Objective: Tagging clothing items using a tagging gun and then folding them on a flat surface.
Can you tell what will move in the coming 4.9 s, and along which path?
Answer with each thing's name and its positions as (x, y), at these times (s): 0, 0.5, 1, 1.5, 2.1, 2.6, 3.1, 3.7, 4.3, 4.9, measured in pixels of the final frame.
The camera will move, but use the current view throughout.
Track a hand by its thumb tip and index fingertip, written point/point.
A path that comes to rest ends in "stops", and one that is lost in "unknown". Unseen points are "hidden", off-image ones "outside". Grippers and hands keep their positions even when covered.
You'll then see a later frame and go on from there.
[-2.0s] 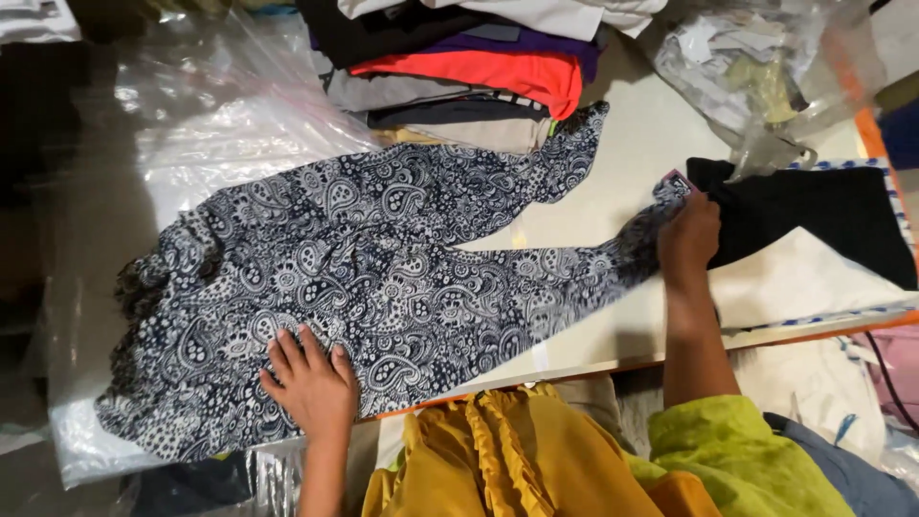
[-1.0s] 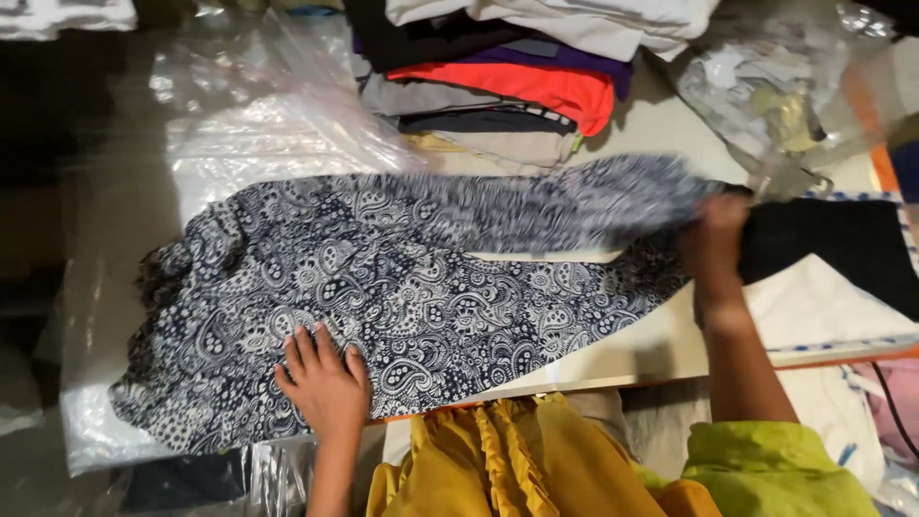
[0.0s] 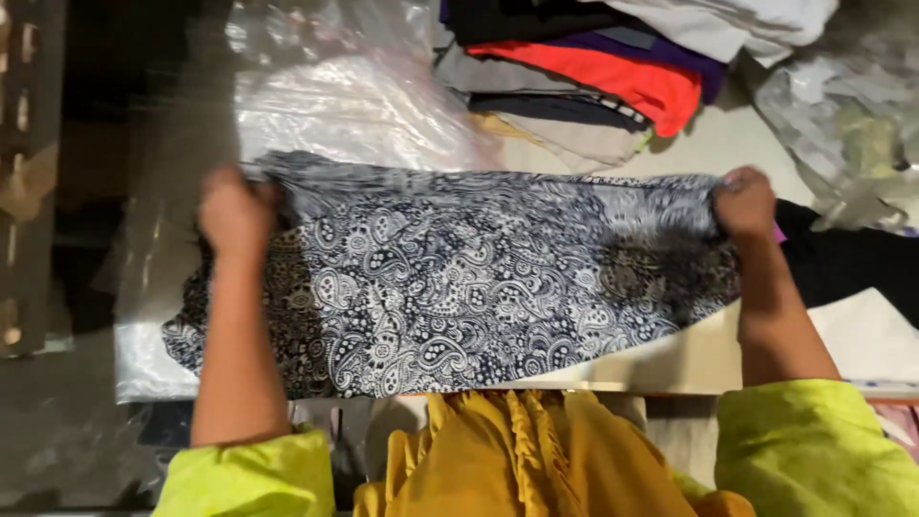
navy and white paisley pants: (452, 276) (447, 284) (464, 291) (475, 291) (482, 299) (466, 297) (473, 175) (505, 226) (498, 226) (506, 233)
left hand: (260, 183)/(233, 175) (201, 338)/(185, 338) (226, 372)/(227, 383) (229, 398)/(238, 412) (294, 270)/(262, 224) (236, 254)/(199, 238) unknown
right hand: (729, 187)/(733, 181) (782, 277)/(780, 276) (761, 307)/(763, 297) (804, 296)/(798, 289) (718, 266)/(707, 222) (773, 271)/(767, 267) outside (792, 287)/(801, 293) (636, 257)/(632, 250) (546, 258)/(548, 220)

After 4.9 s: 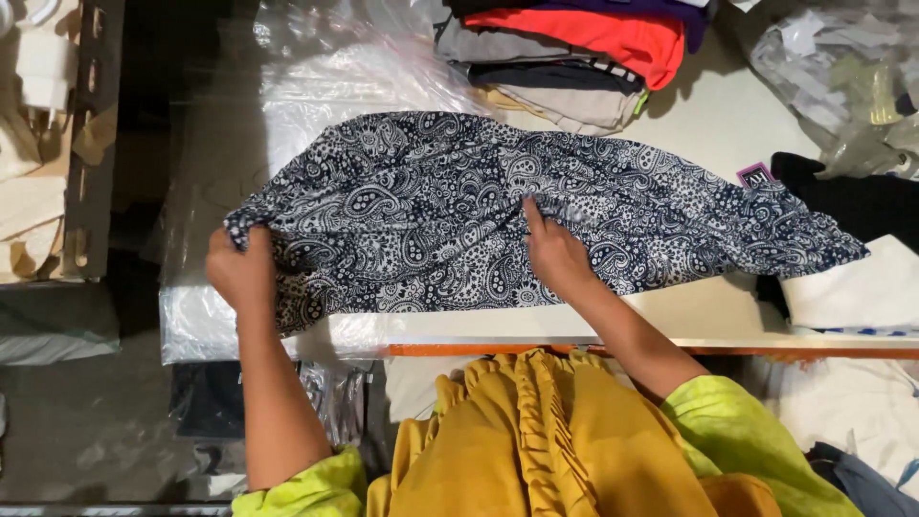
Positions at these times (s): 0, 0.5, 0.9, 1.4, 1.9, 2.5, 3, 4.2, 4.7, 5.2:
navy and white paisley pants: (488, 215) (485, 221) (481, 222) (479, 218) (490, 249) (513, 240) (507, 233) (518, 124) (519, 261) (516, 262)
left hand: (255, 227)/(238, 234) (224, 222)/(222, 218) (207, 225)/(201, 219) (211, 231)/(209, 226) (220, 293)/(201, 290) (483, 295)/(465, 281) (434, 286)/(435, 274) (256, 162)/(270, 144) (435, 350)/(448, 330) (468, 355)/(482, 325)
right hand: (529, 238)/(529, 201) (492, 224)/(511, 211) (494, 220)/(506, 202) (480, 204)/(506, 193) (501, 312)/(504, 277) (581, 276)/(579, 258) (783, 228)/(816, 218) outside (880, 234)/(898, 225) (891, 86)/(886, 47)

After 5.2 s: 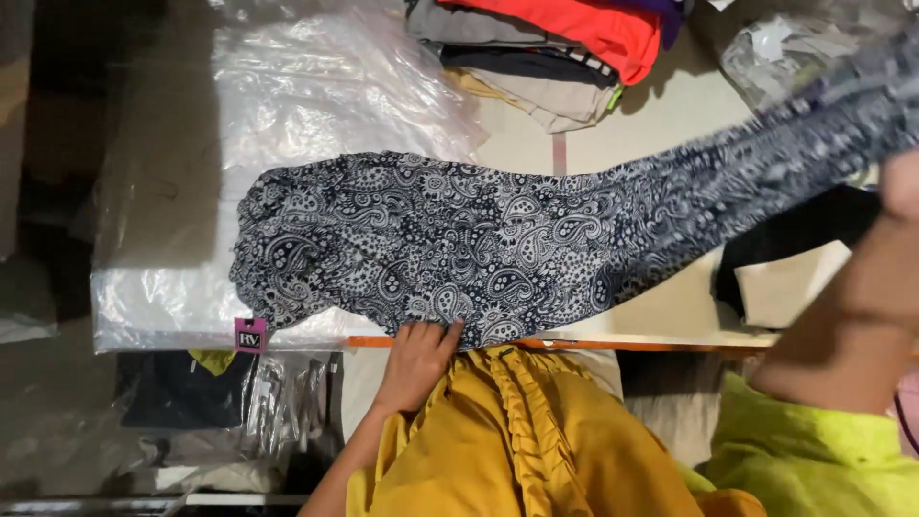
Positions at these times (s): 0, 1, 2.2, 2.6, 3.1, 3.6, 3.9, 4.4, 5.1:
navy and white paisley pants: (495, 251) (376, 250) (296, 208) (281, 191) (257, 248) outside (335, 76) (475, 223) (495, 229)
left hand: (443, 348)/(459, 318) (508, 329)/(477, 314) (83, 217)/(109, 214) outside outside outside (336, 276)/(330, 272) (568, 358)/(587, 351) (410, 176)/(386, 157)
right hand: (863, 82)/(858, 44) (476, 207)/(472, 180) (478, 83)/(443, 18) (498, 21)/outside outside outside (582, 23)/outside (609, 188)/(586, 180) (522, 249)/(531, 228)

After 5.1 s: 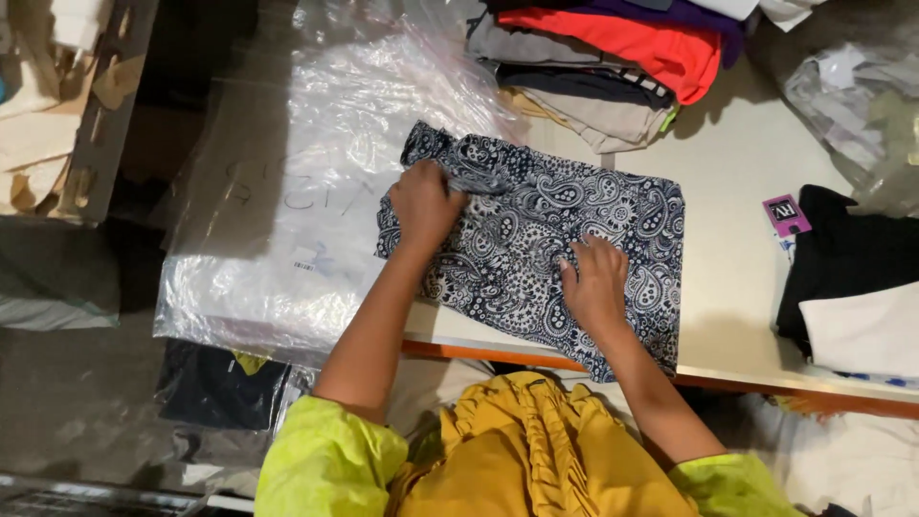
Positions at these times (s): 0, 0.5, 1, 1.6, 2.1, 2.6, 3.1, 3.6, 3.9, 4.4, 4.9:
navy and white paisley pants: (538, 244) (536, 250) (532, 249) (539, 228) (537, 249) (536, 255) (531, 251) (529, 257) (523, 263) (532, 245) (526, 253)
left hand: (459, 188)/(438, 170) (433, 166)/(394, 163) (433, 133)/(415, 129) (448, 126)/(432, 103) (411, 228)/(401, 200) (412, 247)/(399, 212) (410, 273)/(411, 227) (448, 227)/(427, 199) (420, 198)/(412, 196) (484, 249)/(468, 209) (459, 221)/(444, 188)
right hand: (563, 266)/(574, 246) (564, 269)/(571, 252) (564, 264)/(571, 247) (546, 238)/(547, 218) (601, 289)/(616, 258) (607, 300)/(621, 271) (649, 230)/(635, 210) (654, 223)/(658, 215) (676, 216)/(682, 212) (604, 315)/(635, 251) (652, 343)/(642, 334)

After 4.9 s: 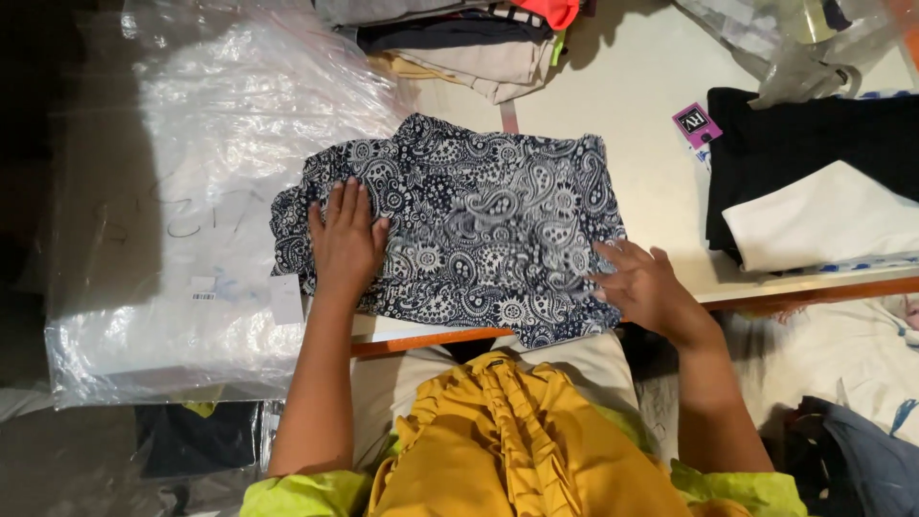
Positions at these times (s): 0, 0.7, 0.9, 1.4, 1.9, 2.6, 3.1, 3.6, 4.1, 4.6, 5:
navy and white paisley pants: (459, 233) (463, 231) (450, 227) (462, 237) (490, 235) (417, 249) (407, 239) (400, 240) (409, 244) (404, 241) (414, 244)
left hand: (383, 218)/(360, 187) (482, 271)/(444, 203) (518, 294)/(513, 240) (535, 310)/(529, 257) (532, 299)/(535, 244) (348, 291)/(345, 262) (356, 298)/(338, 257) (394, 340)/(412, 315) (468, 303)/(455, 260) (472, 301)/(455, 259) (475, 306)/(462, 268)
right hand: (603, 291)/(593, 284) (551, 194)/(577, 154) (547, 227)/(573, 180) (595, 270)/(593, 250) (628, 212)/(603, 180) (469, 313)/(461, 270) (475, 337)/(467, 288) (497, 241)/(504, 213) (483, 138)/(477, 135) (463, 206)/(465, 199) (488, 190)/(468, 180)

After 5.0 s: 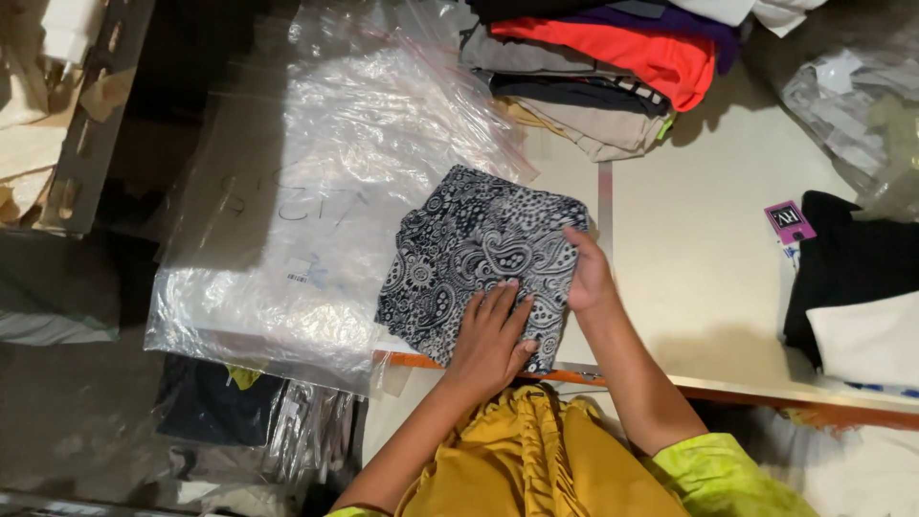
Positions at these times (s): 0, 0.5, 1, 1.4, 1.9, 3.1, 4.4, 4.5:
navy and white paisley pants: (484, 266) (735, 163) (574, 273) (557, 277) (552, 281) (558, 281) (614, 260) (614, 260)
left hand: (534, 339)/(527, 299) (513, 314)/(531, 291) (481, 304)/(476, 282) (460, 320)/(423, 278) (526, 268)/(511, 244) (502, 259)/(500, 251) (398, 296)/(383, 278) (395, 294)/(387, 279)
right hand: (566, 230)/(547, 217) (729, 201)/(726, 159) (518, 348)/(530, 332) (606, 289)/(632, 264) (595, 231)/(615, 224) (639, 229)/(651, 219) (598, 247)/(609, 208) (600, 247)/(610, 209)

